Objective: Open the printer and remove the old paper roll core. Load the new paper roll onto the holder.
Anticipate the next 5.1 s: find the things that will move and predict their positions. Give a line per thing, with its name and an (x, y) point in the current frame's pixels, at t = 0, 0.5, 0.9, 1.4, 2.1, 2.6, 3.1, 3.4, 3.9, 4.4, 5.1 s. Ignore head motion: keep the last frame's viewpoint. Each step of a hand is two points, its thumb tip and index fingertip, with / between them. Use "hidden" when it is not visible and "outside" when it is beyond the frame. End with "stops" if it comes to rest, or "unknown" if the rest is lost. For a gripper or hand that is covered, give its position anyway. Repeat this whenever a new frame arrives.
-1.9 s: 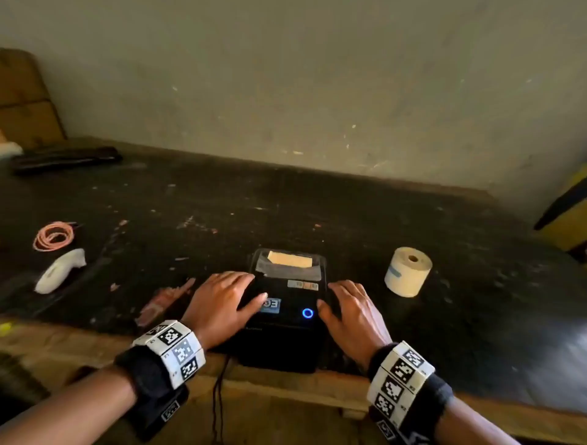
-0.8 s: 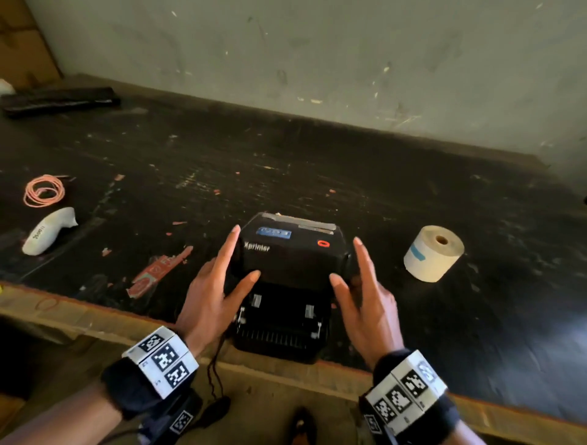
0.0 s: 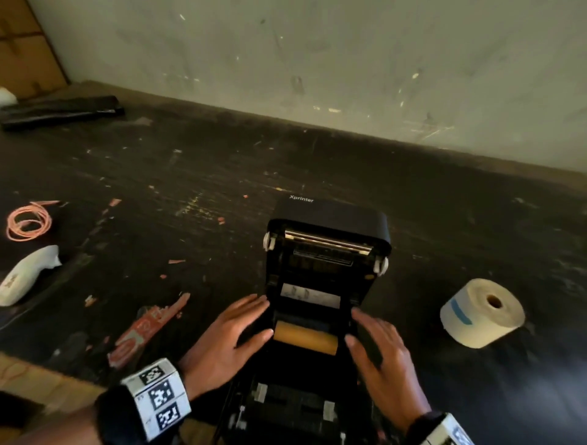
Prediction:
brown cardboard roll core: (305, 338) (316, 323) (425, 361) (528, 392) (541, 435) (480, 406) (488, 415) stops
black roll holder spindle: (342, 345) (356, 332) (469, 376) (572, 409) (583, 440) outside stops
black holder end disc: (271, 328) (281, 309) (386, 334) (426, 357) hidden hidden hidden hidden hidden hidden hidden
white paper roll: (482, 313) (482, 313) (482, 313) (482, 313) (482, 313) (482, 313) (482, 313) (479, 312) (503, 333) (523, 364) (525, 365)
blue tape strip: (460, 312) (460, 312) (460, 312) (460, 312) (460, 312) (460, 312) (460, 312) (477, 313) (507, 316) (538, 363) (556, 377)
left hand: (273, 332)/(273, 296) (282, 323)/(288, 299) (404, 361)/(390, 323) (450, 376)/(435, 352) outside/(535, 415) (478, 417)/(466, 394) (483, 362)/(451, 328) (479, 328)/(458, 304) (505, 336)/(499, 307) (526, 385)/(526, 359) (522, 385)/(523, 358)
right hand: (345, 339)/(349, 306) (347, 350)/(355, 302) (467, 390)/(464, 333) outside/(544, 372) (576, 443)/(556, 426) outside (550, 404)/(544, 377) (502, 334)/(495, 295) (534, 345)/(557, 303) (568, 384)/(563, 351) (563, 371)/(563, 371)

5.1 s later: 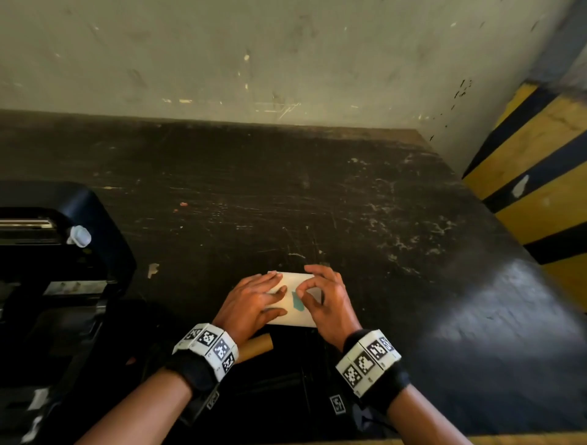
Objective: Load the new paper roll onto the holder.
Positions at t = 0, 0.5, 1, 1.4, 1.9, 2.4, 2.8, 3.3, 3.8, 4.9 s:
black roll holder spindle: (280, 381) (280, 381) (280, 381) (324, 354) (351, 334) (340, 317) (321, 300) stops
blue tape strip: (298, 301) (342, 368) stops
left hand: (280, 317)/(285, 293) (283, 301)/(284, 277) (280, 307)/(284, 281) (269, 314)/(278, 289) (266, 313)/(279, 289) (270, 306)/(281, 283) (278, 294)/(287, 267) (281, 299)/(284, 273) (220, 322)/(221, 300) (229, 286)/(233, 296)
right hand: (299, 295)/(295, 294) (342, 362)/(340, 357) (293, 373)/(307, 361) (348, 361)/(351, 361) (372, 341)/(376, 348) (350, 324)/(355, 325) (327, 303)/(319, 298) (304, 290)/(313, 268) stops

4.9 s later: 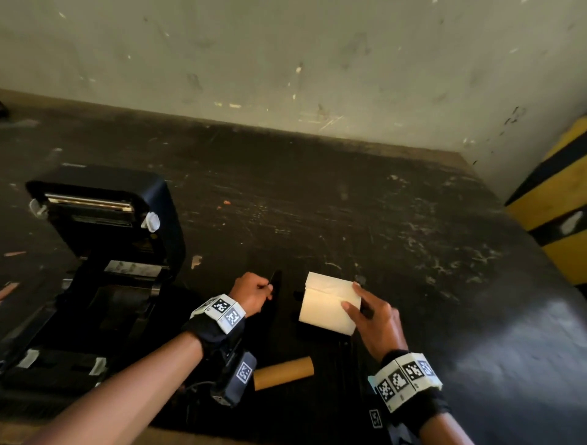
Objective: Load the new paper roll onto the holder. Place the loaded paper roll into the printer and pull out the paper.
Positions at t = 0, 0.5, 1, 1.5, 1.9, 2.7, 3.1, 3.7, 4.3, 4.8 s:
black roll holder spindle: (360, 310) (360, 313) (361, 309) (362, 306) (362, 306) (354, 298) (204, 272) (111, 292) (108, 302) hidden
black holder end disc: (274, 286) (300, 285) (297, 293) (299, 297) (302, 297) (286, 294) (111, 274) (42, 291) (44, 302) hidden
white paper roll: (329, 303) (331, 301) (330, 303) (331, 303) (331, 303) (319, 295) (162, 273) (81, 295) (82, 301) (70, 305)
left hand: (270, 286)/(272, 296) (296, 284)/(307, 283) (293, 295)/(297, 281) (294, 304)/(300, 284) (309, 293)/(314, 264) (302, 305)/(302, 264) (136, 287)/(140, 233) (59, 305)/(76, 258) (54, 316)/(73, 272) (22, 315)/(64, 290)
right hand: (343, 304)/(355, 284) (344, 302)/(353, 283) (344, 302)/(354, 282) (344, 301)/(353, 281) (344, 301)/(353, 281) (335, 299)/(347, 275) (179, 274)/(204, 242) (92, 291)/(125, 265) (91, 307)/(124, 278) (92, 320)/(111, 290)

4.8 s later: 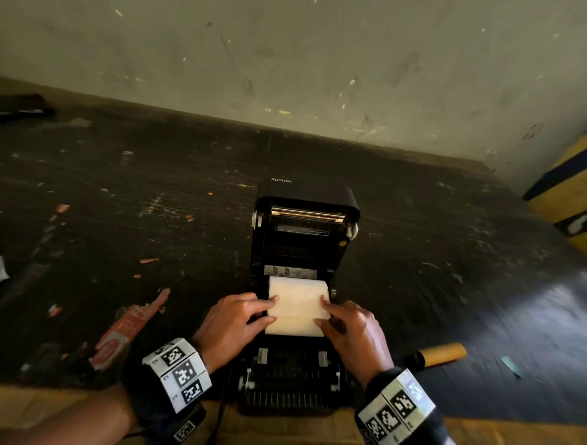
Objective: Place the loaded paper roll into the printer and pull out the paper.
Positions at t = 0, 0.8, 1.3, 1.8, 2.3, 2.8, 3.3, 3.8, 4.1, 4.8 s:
left hand: (280, 317)/(281, 293) (271, 338)/(267, 332) (270, 341)/(265, 334) (269, 343)/(262, 336) (269, 337)/(263, 330) (269, 334)/(261, 329) (273, 339)/(265, 329) (272, 340)/(266, 330) (270, 341)/(264, 332) (271, 336)/(264, 328)
right hand: (318, 319)/(319, 292) (322, 340)/(330, 329) (319, 342)/(331, 331) (319, 341)/(330, 331) (319, 337)/(330, 329) (320, 341)/(331, 332) (321, 343)/(331, 331) (321, 339)/(331, 328) (320, 337)/(331, 317) (311, 361)/(311, 357)

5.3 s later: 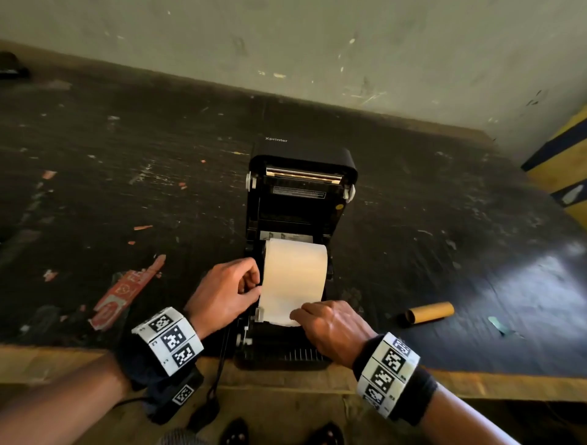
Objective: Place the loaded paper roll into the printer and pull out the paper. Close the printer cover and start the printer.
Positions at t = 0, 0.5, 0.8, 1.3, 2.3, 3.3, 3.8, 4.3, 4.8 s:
black label printer with hinged cover: (300, 185) (300, 185) (300, 185) (300, 185) (300, 185) (300, 185) (301, 190) (305, 270) (300, 286)
white paper roll: (293, 275) (296, 274) (295, 273) (290, 273) (288, 276) (279, 368) stops
left hand: (264, 289)/(261, 285) (283, 319)/(281, 318) (282, 326)/(275, 329) (283, 343)/(270, 338) (277, 431)/(270, 426) (281, 131)/(265, 106) (280, 160)/(281, 142) (280, 330)/(273, 269) (286, 352)/(266, 283)
right hand: (305, 330)/(296, 320) (310, 323)/(306, 317) (306, 332)/(299, 321) (310, 339)/(306, 345) (315, 430)/(307, 425) (339, 145)/(341, 122) (340, 175)/(336, 149) (333, 322)/(341, 255) (323, 353)/(342, 280)

